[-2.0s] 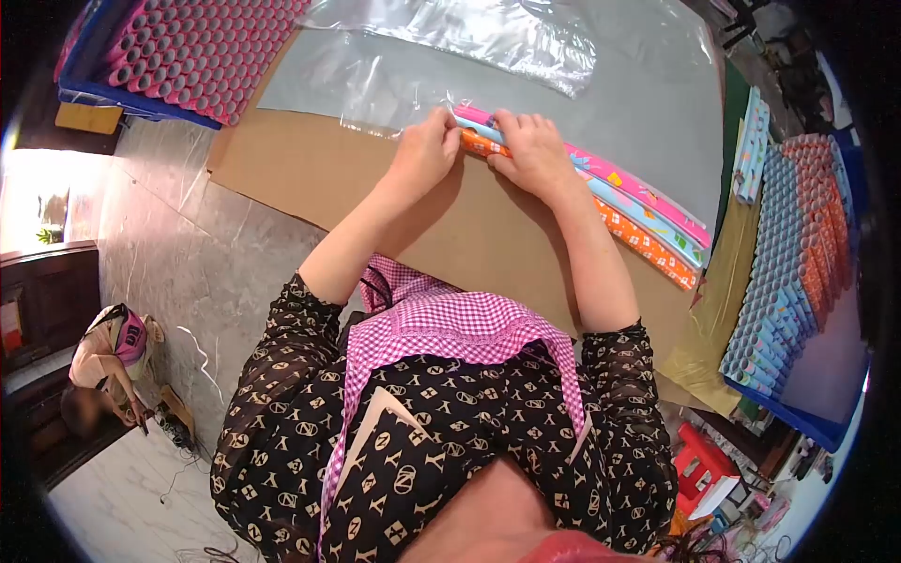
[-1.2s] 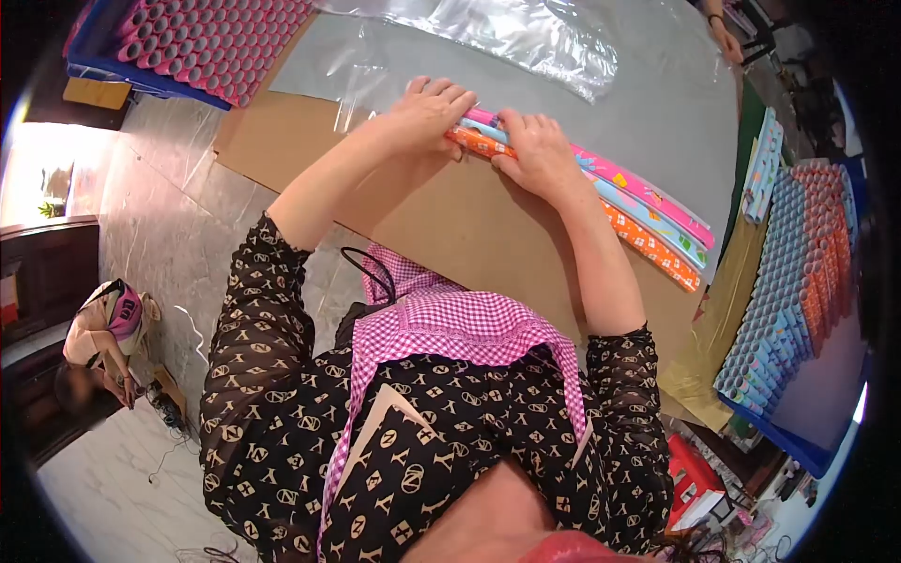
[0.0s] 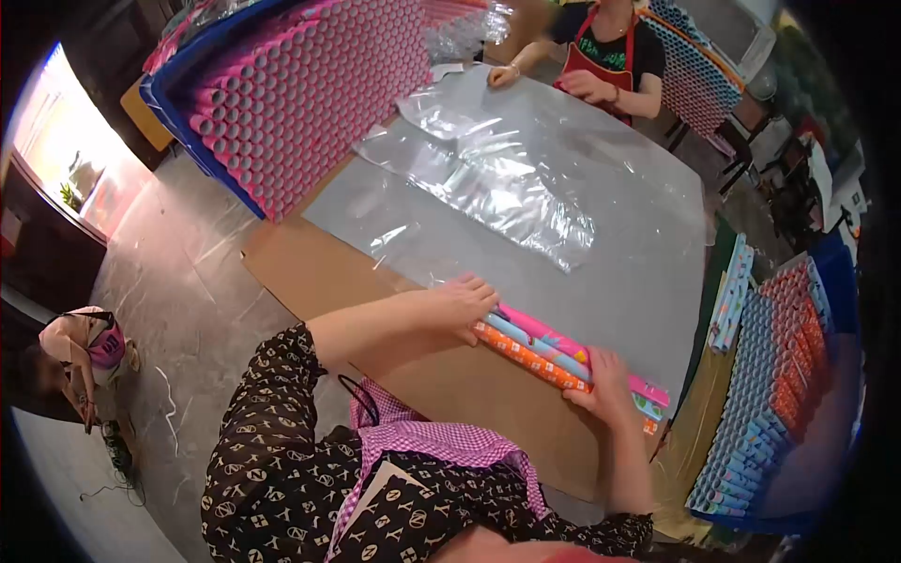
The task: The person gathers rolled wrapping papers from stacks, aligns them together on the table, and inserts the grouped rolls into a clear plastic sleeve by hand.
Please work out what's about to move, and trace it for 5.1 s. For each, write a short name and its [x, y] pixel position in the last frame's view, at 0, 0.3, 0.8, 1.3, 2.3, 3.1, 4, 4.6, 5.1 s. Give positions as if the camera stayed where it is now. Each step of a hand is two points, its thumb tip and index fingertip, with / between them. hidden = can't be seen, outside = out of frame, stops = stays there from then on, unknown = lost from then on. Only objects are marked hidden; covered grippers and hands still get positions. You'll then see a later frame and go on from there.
bundle of pink, blue and orange wrapping paper rolls: [560, 360] [552, 358] [543, 354] [531, 351] [558, 391] [547, 371] [527, 355] [531, 361] [530, 362]
clear plastic sleeve: [427, 274] [436, 281] [435, 279] [433, 277] [495, 342] [466, 306] [443, 292] stops
left hand: [469, 343]/[495, 299] [483, 355]/[513, 311] [512, 372]/[544, 331] [526, 383]/[555, 343] [518, 396]/[558, 351] [525, 391]/[552, 348] stops
right hand: [568, 395]/[588, 346] [562, 399]/[585, 354] [553, 395]/[579, 354] [535, 388]/[565, 343] [580, 441]/[613, 406] [584, 431]/[618, 395] [591, 437]/[633, 387] [753, 478]/[815, 349] unknown

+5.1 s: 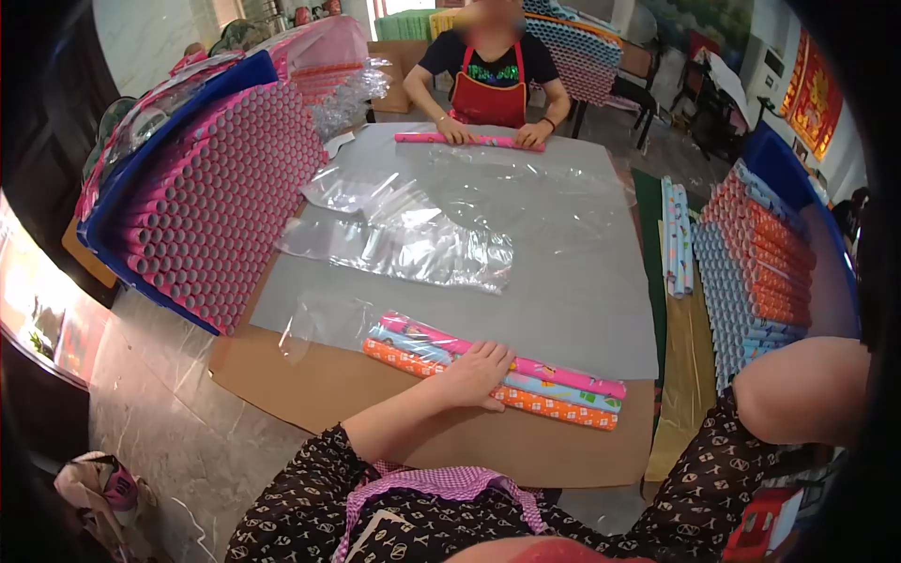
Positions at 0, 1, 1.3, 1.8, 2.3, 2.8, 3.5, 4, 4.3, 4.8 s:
bundle of pink, blue and orange wrapping paper rolls: [490, 377] [497, 378] [498, 378] [497, 379] [500, 379] [497, 372] [477, 365] [466, 359] [476, 359] [508, 363]
clear plastic sleeve: [390, 345] [394, 345] [396, 347] [398, 345] [396, 345] [396, 344] [399, 343] [421, 343] [423, 344] [458, 342]
left hand: [498, 407]/[511, 354] [501, 405]/[513, 354] [501, 405]/[512, 349] [502, 406]/[513, 352] [500, 407]/[511, 351] [499, 405]/[512, 355] [510, 407]/[522, 359] [547, 408]/[555, 371] [515, 409]/[524, 364] [353, 320]/[350, 307]

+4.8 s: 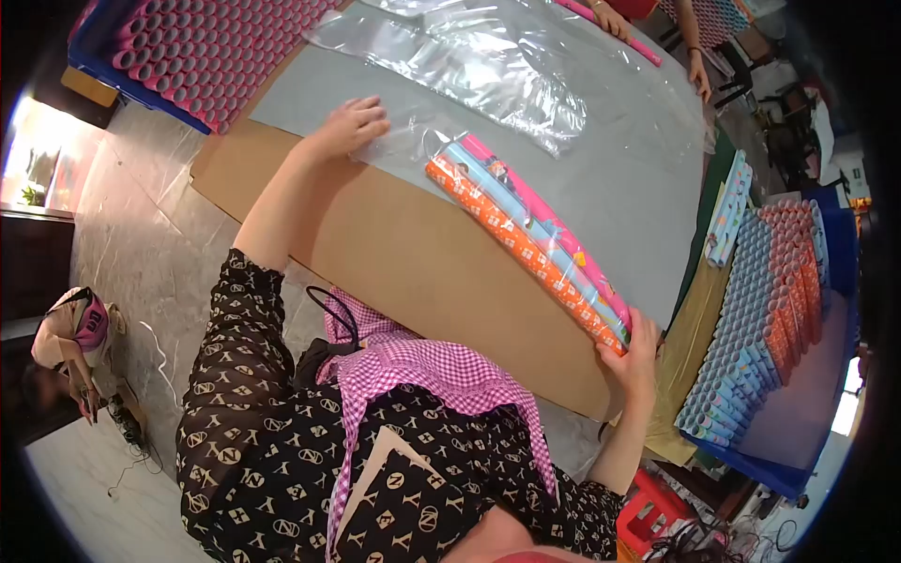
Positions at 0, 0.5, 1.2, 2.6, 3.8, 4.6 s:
bundle of pink, blue and orange wrapping paper rolls: [539, 236] [542, 237] [541, 238] [503, 202] [481, 185] [491, 191]
clear plastic sleeve: [493, 191] [498, 192] [501, 198] [480, 184] [474, 180] [491, 191]
left hand: [376, 130]/[376, 115] [366, 98]/[368, 105] [388, 125]/[390, 102] [500, 248]/[533, 183] [506, 254]/[536, 197] [501, 251]/[540, 180]
right hand: [602, 347]/[630, 307] [603, 348]/[632, 306] [603, 347]/[631, 307] [578, 300]/[606, 254] [564, 260]/[587, 228] [562, 245]/[564, 254]

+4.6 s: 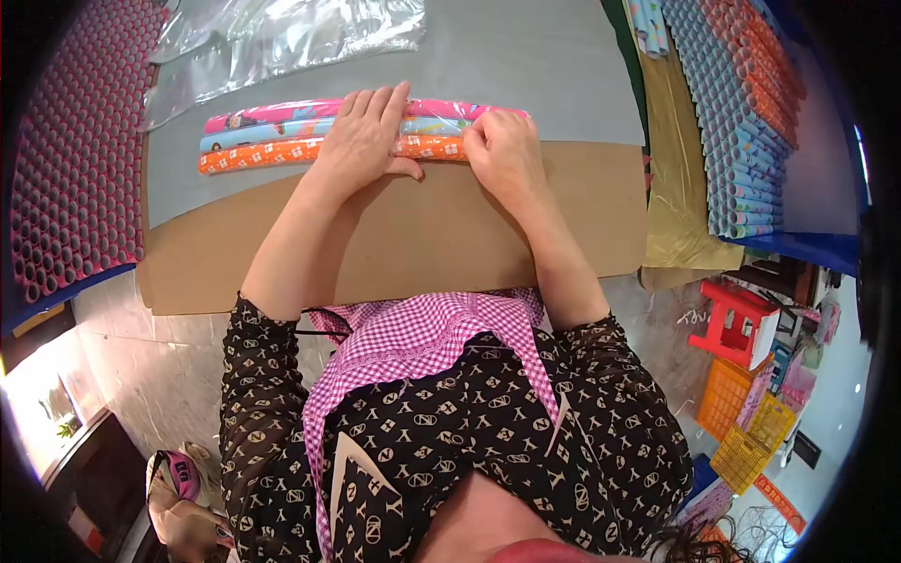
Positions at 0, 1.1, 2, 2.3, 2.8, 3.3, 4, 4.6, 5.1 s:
bundle of pink, blue and orange wrapping paper rolls: [363, 131] [366, 134] [340, 131] stops
clear plastic sleeve: [363, 131] [385, 135] [348, 130] stops
left hand: [418, 175]/[404, 84] [411, 168]/[392, 81] [409, 174]/[393, 94] stops
right hand: [470, 129]/[480, 136] [600, 151]/[585, 146] [546, 146]/[532, 141] [551, 155]/[537, 155] [520, 166]/[523, 180] [514, 159]/[525, 174] [522, 138]/[522, 150] [524, 133]/[532, 150] [530, 125]/[532, 136]

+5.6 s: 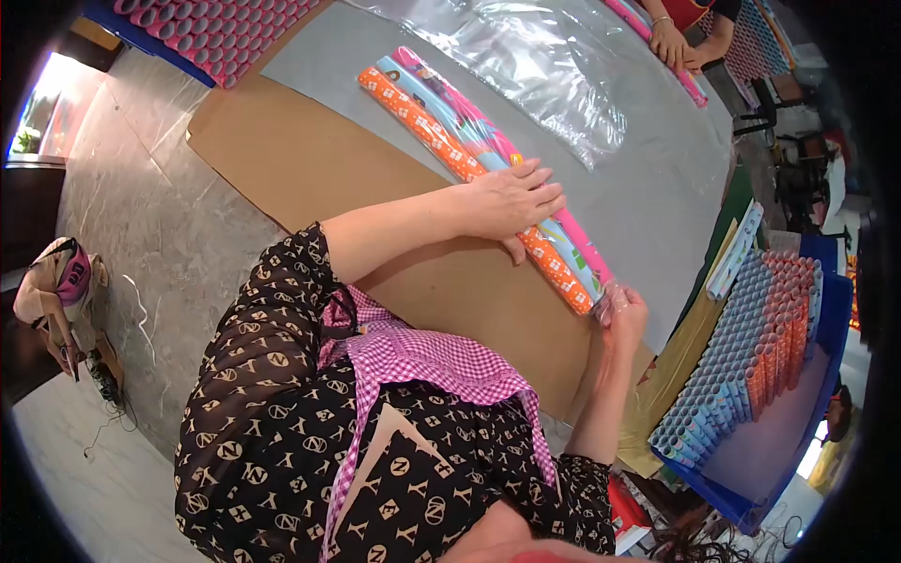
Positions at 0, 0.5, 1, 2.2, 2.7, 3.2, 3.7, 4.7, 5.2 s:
bundle of pink, blue and orange wrapping paper rolls: [500, 172] [499, 176] [510, 189] [497, 179] [499, 178] [512, 193] [503, 186] stops
clear plastic sleeve: [504, 176] [502, 180] [512, 193] [500, 183] [501, 182] [515, 197] [508, 189] stops
right hand: [610, 281]/[607, 288] [607, 275]/[605, 287] [585, 310]/[581, 315] [596, 292]/[594, 297] [596, 283]/[596, 292] [608, 282]/[604, 289] [607, 271]/[602, 283] [584, 293]/[577, 302] [584, 291]/[579, 305]

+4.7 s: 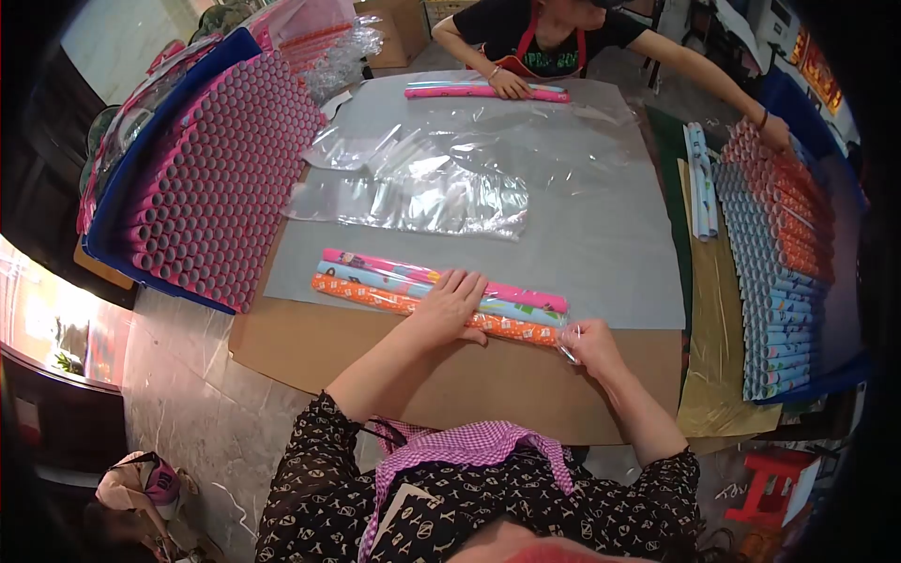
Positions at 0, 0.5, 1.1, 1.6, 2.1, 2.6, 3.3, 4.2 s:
bundle of pink, blue and orange wrapping paper rolls: [441, 296] [441, 298] [438, 295] [444, 298] [452, 297] [444, 298] [431, 305] [405, 332]
clear plastic sleeve: [445, 297] [445, 299] [443, 296] [461, 303] [456, 298] [446, 299] [431, 305] [405, 332]
left hand: [483, 344]/[481, 278] [483, 341]/[481, 278] [483, 339]/[486, 279] [484, 340]/[489, 281] [480, 338]/[488, 277] [480, 328]/[475, 263] [294, 264]/[310, 270] [255, 294]/[277, 288]
right hand: [560, 333]/[559, 344] [559, 332]/[559, 345] [559, 329]/[564, 340] [647, 299]/[641, 296] [554, 344]/[564, 289] [561, 326]/[569, 313] [569, 349]/[572, 345] [571, 372]/[574, 371]

